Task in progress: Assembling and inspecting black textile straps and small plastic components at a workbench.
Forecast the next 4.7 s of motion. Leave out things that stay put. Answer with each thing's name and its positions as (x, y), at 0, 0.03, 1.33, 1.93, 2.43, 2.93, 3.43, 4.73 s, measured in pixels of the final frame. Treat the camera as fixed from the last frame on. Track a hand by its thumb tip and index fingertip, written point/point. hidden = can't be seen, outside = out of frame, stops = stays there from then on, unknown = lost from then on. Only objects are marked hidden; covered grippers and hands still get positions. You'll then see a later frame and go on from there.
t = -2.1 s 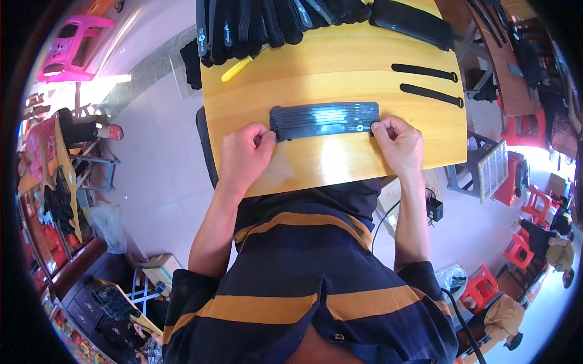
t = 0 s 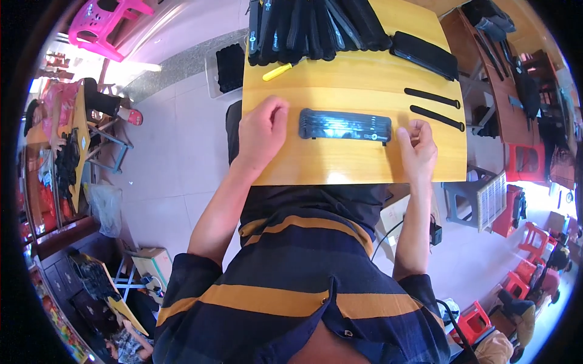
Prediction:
black hook-and-loop strap: (437, 116) (437, 116) (437, 116) (437, 116) (434, 128) (411, 174) (397, 179) (347, 147)
left hand: (287, 109)/(287, 110) (290, 106)/(292, 105) (357, 106)/(366, 88) (301, 95)/(303, 82) (308, 101)/(306, 87) (333, 147)/(336, 130) (355, 181)/(360, 170) (299, 146)/(298, 153)
right hand: (396, 132)/(402, 127) (397, 130)/(405, 123) (364, 105)/(368, 85) (374, 100)/(381, 86) (417, 131)/(430, 121) (403, 187)/(409, 171) (407, 174)/(407, 168) (393, 153)/(390, 157)

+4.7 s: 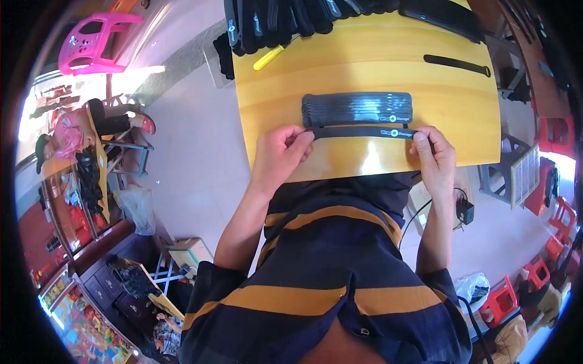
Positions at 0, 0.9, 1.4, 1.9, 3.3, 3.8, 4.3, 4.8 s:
right hand: (417, 133)/(413, 138) (415, 122)/(415, 128) stops

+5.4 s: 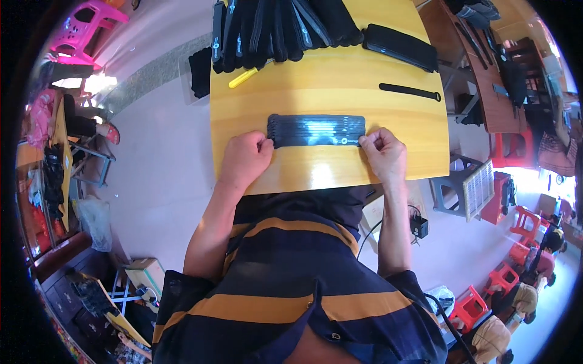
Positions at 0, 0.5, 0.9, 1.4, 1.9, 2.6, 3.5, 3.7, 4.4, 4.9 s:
black hook-and-loop strap: (410, 90) (410, 90) (410, 90) (410, 90) (410, 90) (410, 90) (412, 94) (410, 125) (398, 193) (353, 180)
left hand: (269, 142)/(263, 149) (253, 136)/(253, 143) (256, 150)/(254, 155) (299, 108)/(304, 95) (301, 109)/(304, 93) (306, 101)/(310, 86) (279, 101)/(277, 88) (278, 105)/(276, 91) (315, 165)/(317, 146) (319, 182)/(320, 181)
right hand: (362, 138)/(369, 144) (377, 131)/(383, 119) (301, 99)/(313, 75) (306, 101)/(315, 77) (344, 100)/(353, 81) (352, 102)/(359, 82) (391, 102)/(406, 88) (389, 137)/(406, 119) (389, 187)/(391, 184) (375, 170)/(369, 164)

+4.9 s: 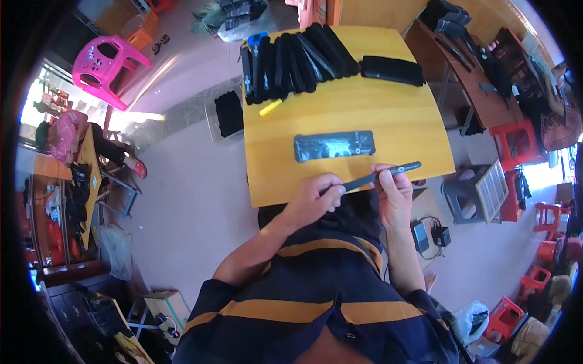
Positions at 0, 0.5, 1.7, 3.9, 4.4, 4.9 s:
black hook-and-loop strap: (369, 178) (352, 176) (336, 164) stops
left hand: (342, 189)/(343, 191) (314, 188)/(317, 188) (297, 172)/(297, 181) stops
right hand: (386, 171)/(381, 168) (385, 173)/(382, 172) (379, 165)/(379, 168) stops

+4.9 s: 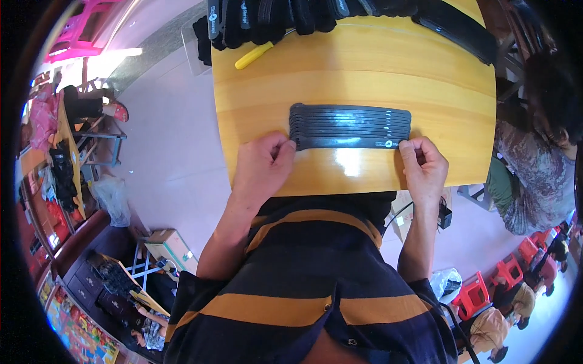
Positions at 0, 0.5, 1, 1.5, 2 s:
left hand: (289, 142)/(287, 154) (289, 142)/(288, 154) (289, 140)/(287, 153) (290, 135)/(285, 145) (286, 129)/(280, 130)
right hand: (404, 142)/(405, 150) (402, 141)/(403, 148) (402, 140)/(403, 147) (401, 134)/(404, 142) (410, 131)/(429, 121)

